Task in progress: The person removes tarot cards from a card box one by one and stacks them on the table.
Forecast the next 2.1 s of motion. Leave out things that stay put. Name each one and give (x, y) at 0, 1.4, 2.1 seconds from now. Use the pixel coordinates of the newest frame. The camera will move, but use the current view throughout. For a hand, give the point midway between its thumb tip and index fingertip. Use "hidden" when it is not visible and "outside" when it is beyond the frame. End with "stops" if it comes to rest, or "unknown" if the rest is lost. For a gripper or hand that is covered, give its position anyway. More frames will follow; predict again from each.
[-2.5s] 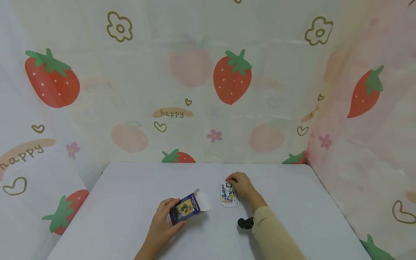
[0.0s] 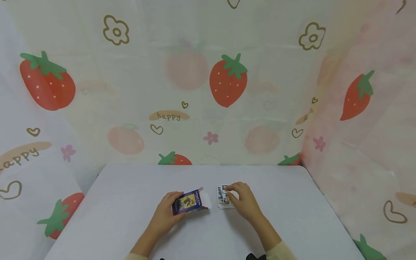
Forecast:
right hand: (223, 187) (236, 199) (244, 204)

